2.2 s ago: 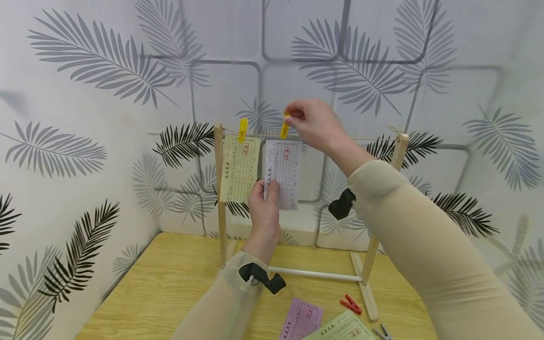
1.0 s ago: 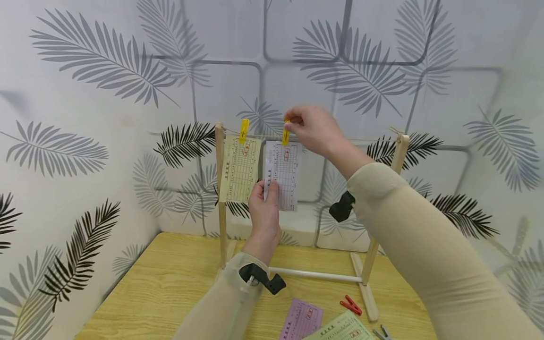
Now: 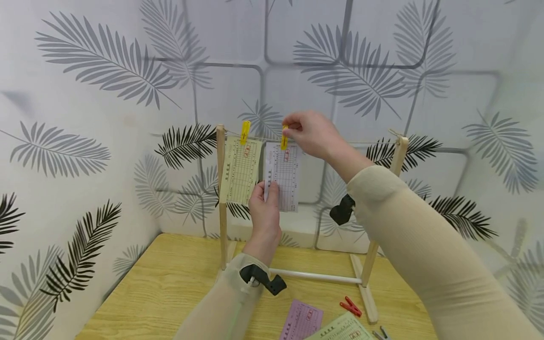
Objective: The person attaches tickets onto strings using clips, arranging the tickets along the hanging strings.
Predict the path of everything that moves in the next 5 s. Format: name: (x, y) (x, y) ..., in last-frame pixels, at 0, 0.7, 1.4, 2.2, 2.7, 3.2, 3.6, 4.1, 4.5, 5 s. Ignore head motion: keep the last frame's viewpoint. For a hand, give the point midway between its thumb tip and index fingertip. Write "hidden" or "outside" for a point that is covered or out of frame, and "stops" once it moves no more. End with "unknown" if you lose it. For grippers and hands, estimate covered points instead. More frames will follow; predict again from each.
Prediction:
left hand: (278, 181) (276, 184) (273, 191) (275, 213) (277, 230) (280, 246) (286, 262) (292, 281) (309, 296) (327, 310)
right hand: (283, 132) (283, 132) (284, 133) (311, 147) (324, 174) (334, 220) (338, 242) (346, 262) (349, 273) (349, 279)

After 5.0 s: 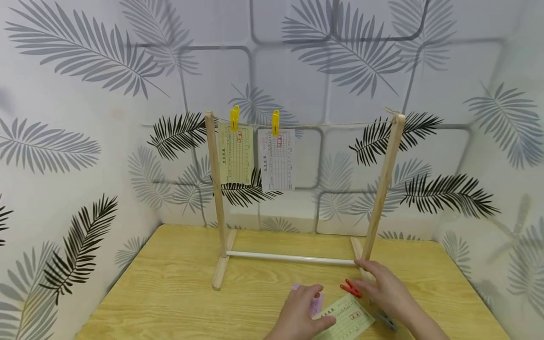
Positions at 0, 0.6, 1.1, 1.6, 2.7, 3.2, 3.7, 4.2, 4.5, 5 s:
pale yellow paper ticket: (343, 318) (344, 318) (343, 319) (345, 319) (338, 315) (318, 297) (314, 284) (312, 280) stops
pink paper ticket: (316, 302) (316, 302) (295, 289) (272, 322) (296, 322) stops
left hand: (326, 294) (330, 303) (328, 307) (327, 310) (322, 304) (312, 287) (307, 274) (305, 269) stops
right hand: (348, 263) (352, 264) (350, 266) (348, 267) (349, 266) (347, 273) (344, 276) stops

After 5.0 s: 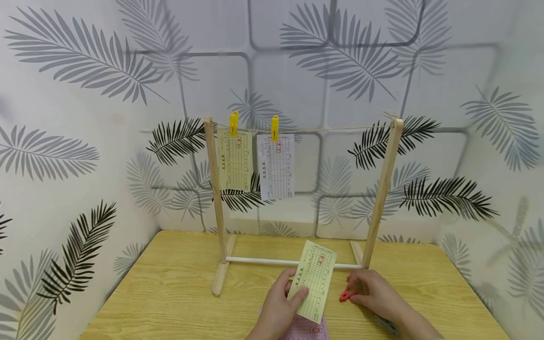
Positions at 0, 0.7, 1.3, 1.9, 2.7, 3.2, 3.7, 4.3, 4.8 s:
pale yellow paper ticket: (312, 281) (310, 277) (308, 275) (306, 269) (299, 241) (299, 231) (300, 215) (303, 202) (307, 194)
red clip: (347, 296) (348, 295) (344, 295) (351, 275) (355, 220) (354, 188) (351, 165) (342, 139) (338, 127)
left hand: (305, 270) (304, 267) (302, 265) (299, 259) (293, 240) (293, 232) (292, 218) (294, 208) (296, 203)
right hand: (342, 284) (345, 285) (344, 284) (349, 263) (353, 212) (353, 183) (350, 164) (340, 131) (340, 121)

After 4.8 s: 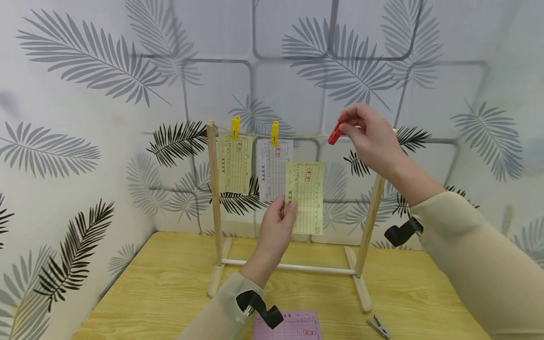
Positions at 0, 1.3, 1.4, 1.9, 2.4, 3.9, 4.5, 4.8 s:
pale yellow paper ticket: (304, 197) (316, 182) (316, 182) (315, 180) (314, 179) (315, 180) (313, 181) (316, 173)
red clip: (336, 134) (321, 125) (321, 125) (320, 131) (318, 137) (317, 141) (316, 140) (316, 136)
left hand: (293, 206) (305, 187) (305, 185) (306, 182) (305, 181) (306, 182) (303, 188) (301, 191)
right hand: (337, 128) (323, 120) (322, 120) (321, 125) (320, 129) stops

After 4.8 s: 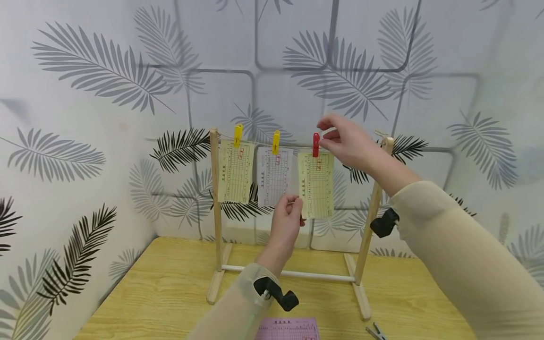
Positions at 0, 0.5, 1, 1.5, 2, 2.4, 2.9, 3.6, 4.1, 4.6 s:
left hand: (301, 197) (299, 206) (295, 220) (289, 237) (287, 250) (288, 261) (287, 280) (287, 301) (287, 307) (288, 311)
right hand: (316, 138) (326, 146) (336, 169) (340, 215) (351, 250) (359, 264) (364, 288) (370, 304) (371, 309) (369, 312)

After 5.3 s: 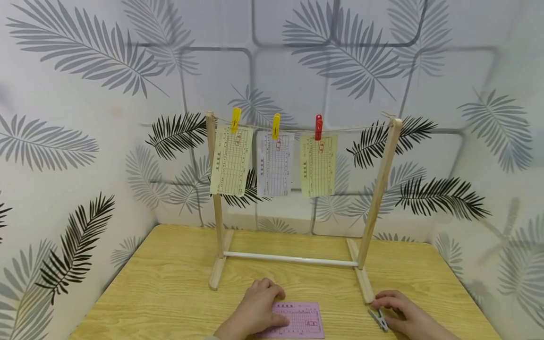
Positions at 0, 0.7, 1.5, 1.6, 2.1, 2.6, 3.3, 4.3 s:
pink paper ticket: (291, 321) (290, 319) (291, 318) (291, 318) (289, 318) (288, 313) (288, 308) (302, 273)
gray clip: (380, 318) (378, 317) (377, 315) (377, 315) (377, 317) (376, 316) (378, 310) (387, 289)
left hand: (288, 300) (286, 299) (285, 301) (285, 301) (285, 302) (284, 296) (282, 285) (289, 256)
right hand: (370, 300) (373, 305) (372, 298) (372, 299) (373, 301) (373, 301) (374, 296) (383, 273)

